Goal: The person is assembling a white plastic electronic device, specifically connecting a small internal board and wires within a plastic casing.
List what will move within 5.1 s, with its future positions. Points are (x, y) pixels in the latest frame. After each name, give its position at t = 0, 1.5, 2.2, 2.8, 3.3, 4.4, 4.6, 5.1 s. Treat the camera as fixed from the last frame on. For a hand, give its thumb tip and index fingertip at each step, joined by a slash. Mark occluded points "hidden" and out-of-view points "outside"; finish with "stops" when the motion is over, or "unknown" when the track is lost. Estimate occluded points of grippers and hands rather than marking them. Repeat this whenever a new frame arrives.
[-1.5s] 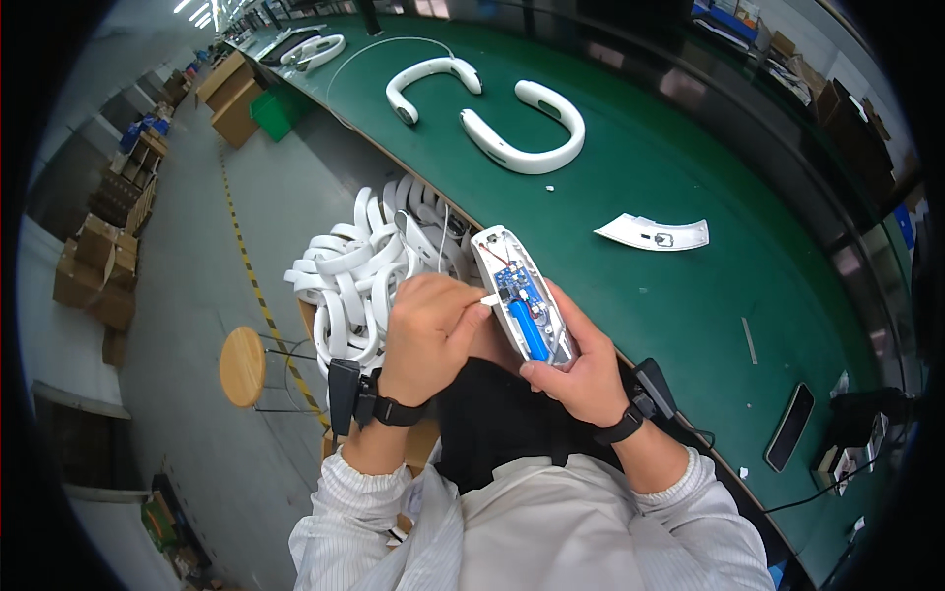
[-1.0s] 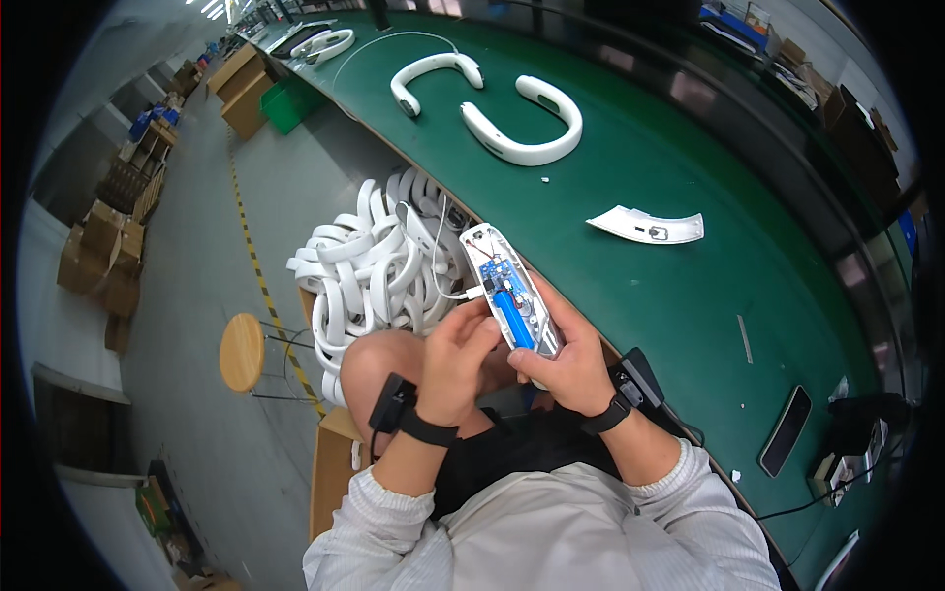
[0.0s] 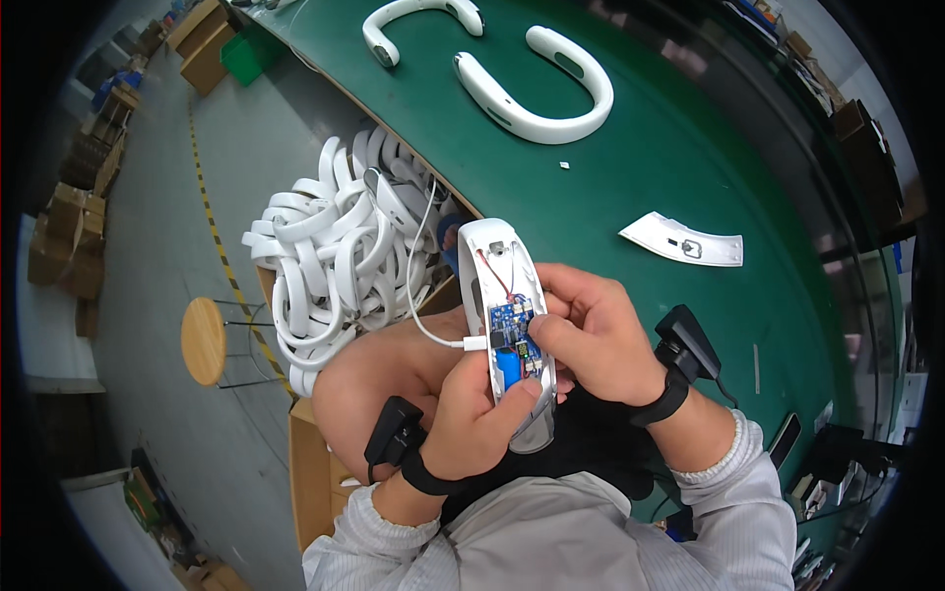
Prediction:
white neck fan with exposed circuit board: (508, 328) (521, 322) (521, 328) (526, 332) (530, 334) (530, 339) (533, 333) (550, 340)
white charging cable: (409, 288) (432, 287) (435, 287) (453, 281) (452, 278) (452, 280) (457, 273) (450, 277)
left hand: (534, 383)/(547, 354) (563, 382)/(566, 358) (561, 386)/(563, 359) (562, 386)/(557, 364) (571, 393)/(572, 359) (574, 400)/(567, 367) (578, 396)/(571, 362) (582, 394)/(574, 376)
right hand: (536, 325)/(504, 280) (542, 311)/(525, 250) (534, 316)/(523, 259) (543, 318)/(523, 265) (548, 312)/(520, 266) (550, 305)/(517, 268) (554, 300)/(521, 266) (570, 321)/(546, 259)

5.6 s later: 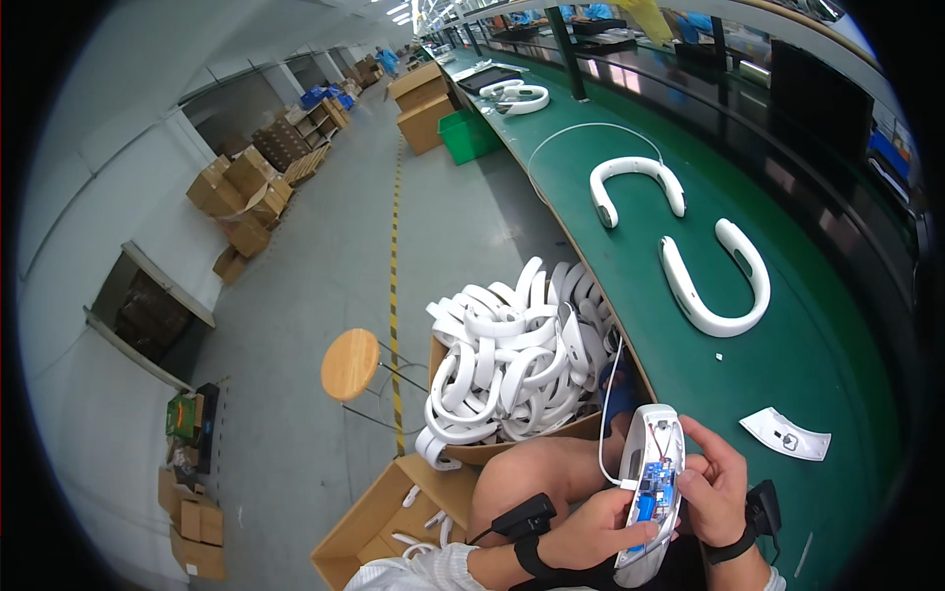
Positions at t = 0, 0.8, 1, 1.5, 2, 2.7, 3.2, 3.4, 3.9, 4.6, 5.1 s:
white neck fan with exposed circuit board: (653, 485) (620, 480) (618, 478) (619, 479) (621, 479) (639, 466) (648, 453) (651, 445) stops
left hand: (655, 528)/(673, 509) (613, 536)/(630, 511) (602, 538)/(629, 521) (594, 540)/(627, 515) (596, 542)/(629, 519) (637, 531)/(652, 507) (636, 521)/(644, 497) (639, 518)/(645, 497) (645, 513)/(649, 488) stops
right hand: (685, 472)/(685, 422) (645, 497)/(630, 465) (640, 498)/(627, 470) (638, 499)/(632, 476) (637, 504)/(637, 476) (658, 495)/(641, 462) (657, 491)/(646, 462) (658, 491)/(647, 458) stops

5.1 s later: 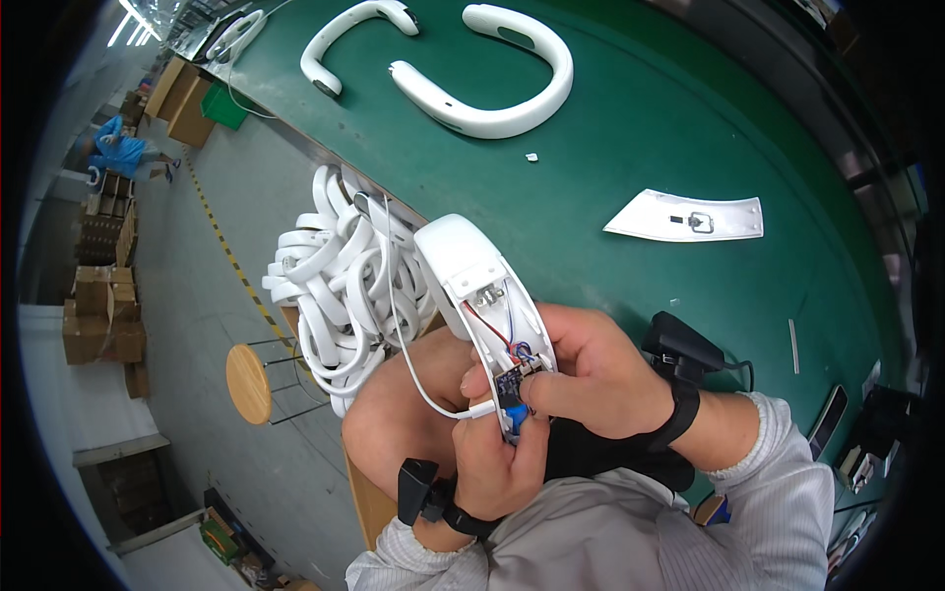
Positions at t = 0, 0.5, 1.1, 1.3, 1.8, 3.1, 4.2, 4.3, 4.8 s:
white neck fan with exposed circuit board: (495, 327) (504, 330) (513, 324) (511, 326) (429, 260) (560, 106) (565, 111) (566, 110) (571, 117)
white charging cable: (399, 325) (408, 321) (419, 319) (420, 318) (355, 320) (448, 203) (457, 208) stops
left hand: (546, 409)/(532, 381) (549, 423)/(539, 395) (564, 419)/(568, 371) (563, 416)/(565, 371) (506, 358)/(506, 312) (602, 245)/(594, 201) (607, 249)/(596, 200) stops
right hand: (531, 386)/(482, 357) (536, 372)/(484, 342) (548, 357)/(492, 322) (546, 351)/(490, 317) (571, 290)/(504, 270) (627, 171)/(587, 149) (623, 186)/(584, 156) stops

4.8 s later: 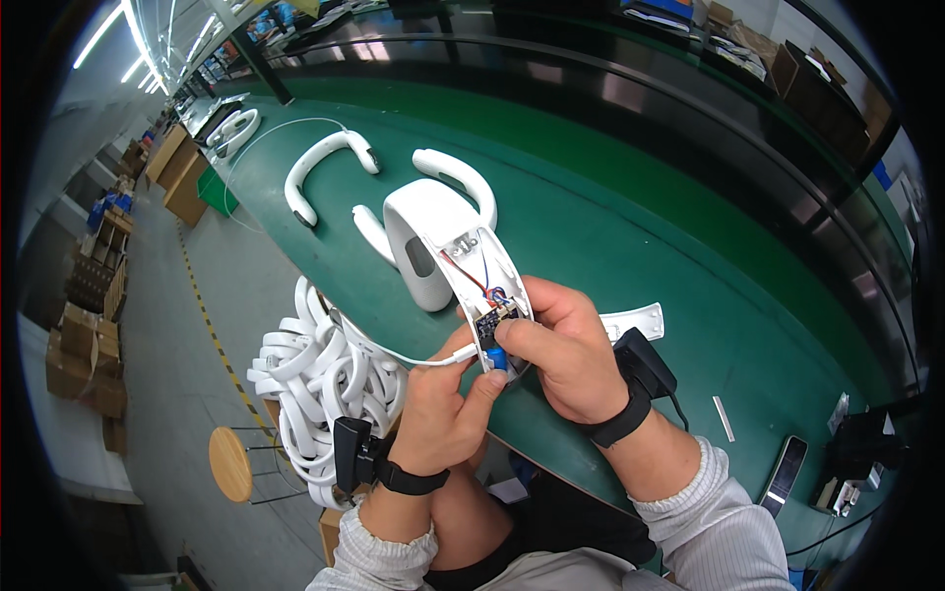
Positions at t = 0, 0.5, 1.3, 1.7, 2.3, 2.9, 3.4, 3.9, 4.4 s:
white neck fan with exposed circuit board: (468, 273) (468, 274) (467, 272) (463, 272) (463, 274) (464, 273) (462, 273) (464, 272) (415, 291)
white charging cable: (384, 350) (381, 351) (385, 348) (385, 350) (384, 350) (382, 349) (383, 349) (384, 348) (340, 359)
left hand: (501, 372)/(501, 336) (497, 379)/(498, 331) (502, 372)/(498, 338) (500, 371)/(496, 336) (496, 375)/(496, 335) (494, 373)/(496, 334) (495, 374)/(496, 335) (497, 374)/(499, 336) (475, 366)/(468, 324)

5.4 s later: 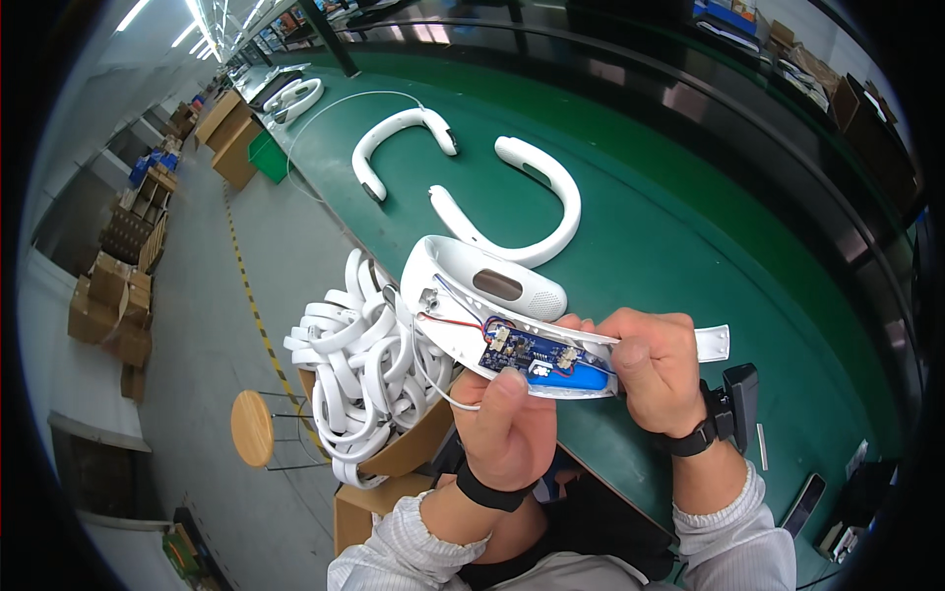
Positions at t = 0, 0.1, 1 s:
right hand: (609, 343)/(600, 356) (605, 350)/(599, 358) (594, 366)/(594, 361)

